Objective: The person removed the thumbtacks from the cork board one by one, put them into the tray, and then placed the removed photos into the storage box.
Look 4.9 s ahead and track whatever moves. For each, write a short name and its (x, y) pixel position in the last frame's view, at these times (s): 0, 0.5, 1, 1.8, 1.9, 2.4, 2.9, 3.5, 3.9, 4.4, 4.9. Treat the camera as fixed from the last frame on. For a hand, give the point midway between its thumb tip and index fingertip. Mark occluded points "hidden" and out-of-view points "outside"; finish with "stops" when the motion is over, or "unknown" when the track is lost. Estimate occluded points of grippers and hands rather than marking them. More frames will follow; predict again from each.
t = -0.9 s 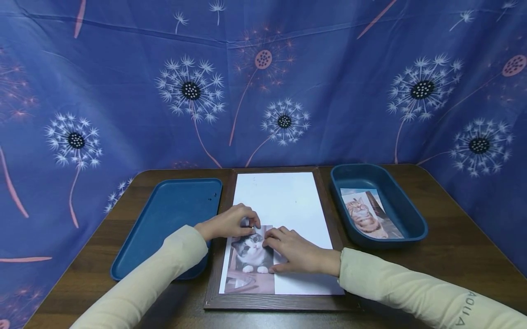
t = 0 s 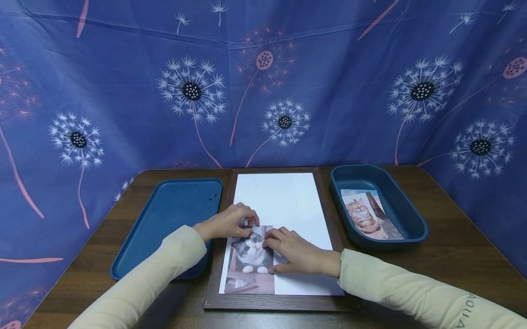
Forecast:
small metal thumbtack: (251, 227) (245, 218) (225, 207) (208, 206) (208, 206) (207, 208) hidden hidden hidden (207, 208) (207, 208)
left hand: (260, 231) (251, 219) (229, 208) (213, 207) (213, 208) (212, 209) (216, 205) (235, 212) (244, 220) (249, 229) (251, 233)

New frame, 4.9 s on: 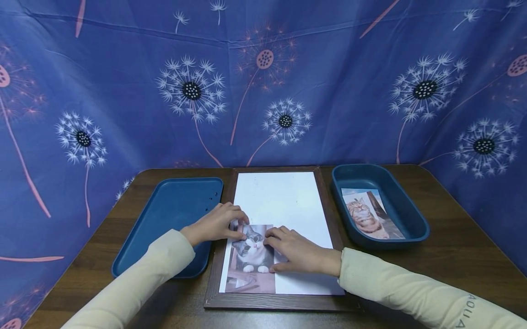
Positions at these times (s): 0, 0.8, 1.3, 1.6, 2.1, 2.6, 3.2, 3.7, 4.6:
grey and white cat photo: (251, 258) (251, 259) (250, 259) (251, 258) (251, 258) (251, 257) (251, 256) (251, 255) (254, 244)
left hand: (252, 234) (252, 235) (251, 235) (251, 235) (251, 234) (252, 234) (253, 232) (251, 230) (251, 216)
right hand: (271, 259) (284, 243) (299, 230) (309, 219) (328, 203) (350, 194) (377, 190) (395, 187) (409, 192)

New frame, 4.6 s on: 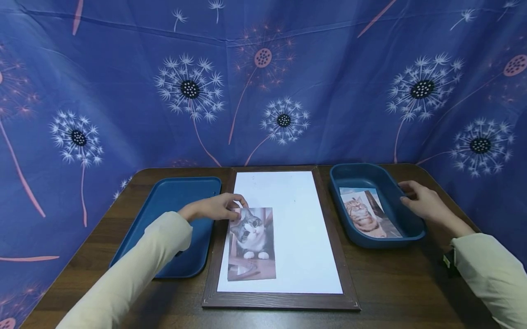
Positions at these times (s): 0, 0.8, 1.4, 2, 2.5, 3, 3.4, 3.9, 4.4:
grey and white cat photo: (252, 243) (273, 218) (294, 206) (318, 198) (341, 198) (355, 197) (360, 196) (362, 201) (369, 207)
left hand: (249, 215) (267, 191) (286, 180) (310, 173) (330, 172) (342, 172) (348, 172) (356, 178) (361, 185)

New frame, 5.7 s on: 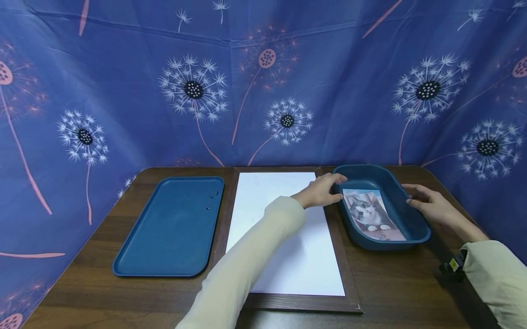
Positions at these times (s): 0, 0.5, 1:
left hand: (352, 188) (331, 193) (300, 194)

